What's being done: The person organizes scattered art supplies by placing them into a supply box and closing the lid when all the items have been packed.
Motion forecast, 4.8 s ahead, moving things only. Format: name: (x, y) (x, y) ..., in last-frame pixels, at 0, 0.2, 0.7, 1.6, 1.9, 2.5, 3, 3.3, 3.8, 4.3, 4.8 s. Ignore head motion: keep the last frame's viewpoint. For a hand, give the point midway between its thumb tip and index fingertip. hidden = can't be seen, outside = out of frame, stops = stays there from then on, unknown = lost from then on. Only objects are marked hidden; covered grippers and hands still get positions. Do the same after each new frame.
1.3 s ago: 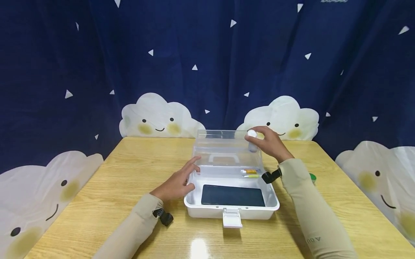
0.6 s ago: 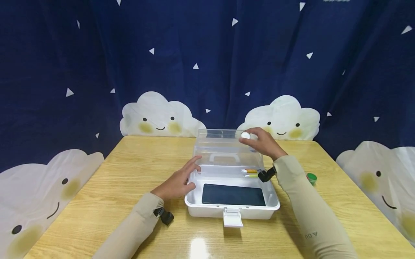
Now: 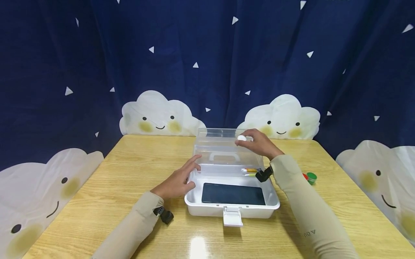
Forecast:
right hand: (239, 141) (238, 141) (238, 144) (242, 142) (240, 142) (244, 141) (257, 141) (263, 143) (270, 144) (276, 144) (286, 147)

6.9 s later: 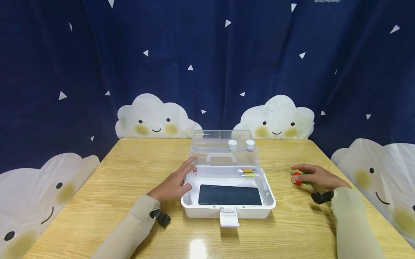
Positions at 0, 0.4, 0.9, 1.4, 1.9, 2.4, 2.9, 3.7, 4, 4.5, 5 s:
small paint pot with red lid: (297, 178) (298, 177) (298, 177) (298, 177) (298, 176) (297, 176) (296, 174) (293, 170) (292, 168) (291, 164) (288, 157)
right hand: (295, 173) (295, 176) (294, 178) (295, 178) (295, 178) (295, 177) (294, 176) (291, 170) (289, 168) (288, 164) (286, 157)

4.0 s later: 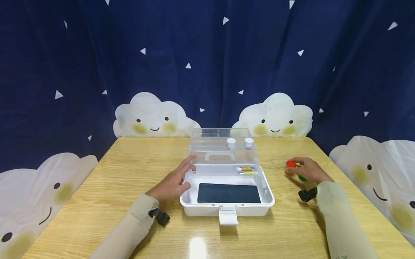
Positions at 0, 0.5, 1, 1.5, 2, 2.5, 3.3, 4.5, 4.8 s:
small paint pot with red lid: (290, 165) (289, 162) (287, 155) (283, 152) (280, 149) (275, 145) (263, 138) (239, 134) (233, 135)
right hand: (288, 166) (286, 162) (285, 155) (280, 152) (278, 149) (272, 145) (262, 140) (236, 136) (230, 137)

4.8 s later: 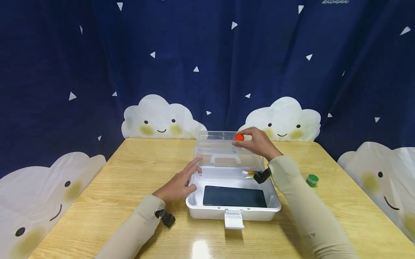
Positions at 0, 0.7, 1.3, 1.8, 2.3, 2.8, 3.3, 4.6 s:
small paint pot with red lid: (239, 138) (229, 139) (224, 141) (222, 143) (222, 145) stops
right hand: (237, 140) (227, 142) (222, 143) (221, 145) (221, 147) (221, 147) (221, 147) (242, 144)

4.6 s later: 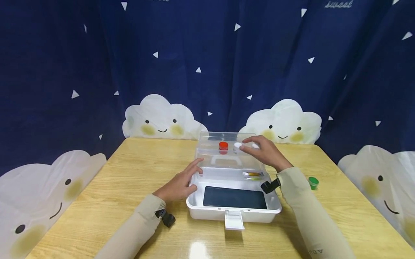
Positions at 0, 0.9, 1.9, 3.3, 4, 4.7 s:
right hand: (243, 145) (268, 145) (289, 148) (309, 170) (308, 175) (308, 179)

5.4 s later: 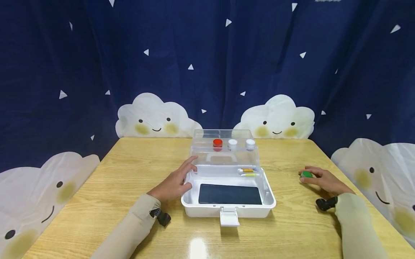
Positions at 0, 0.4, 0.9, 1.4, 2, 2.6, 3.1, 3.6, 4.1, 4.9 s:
small paint pot with green lid: (307, 176) (305, 173) (304, 170) (298, 166) (291, 158) (283, 154) (276, 155) (269, 158) (263, 160) (254, 157)
right hand: (303, 176) (301, 172) (301, 169) (296, 166) (288, 159) (279, 155) (273, 157) (265, 160) (259, 162) (249, 158)

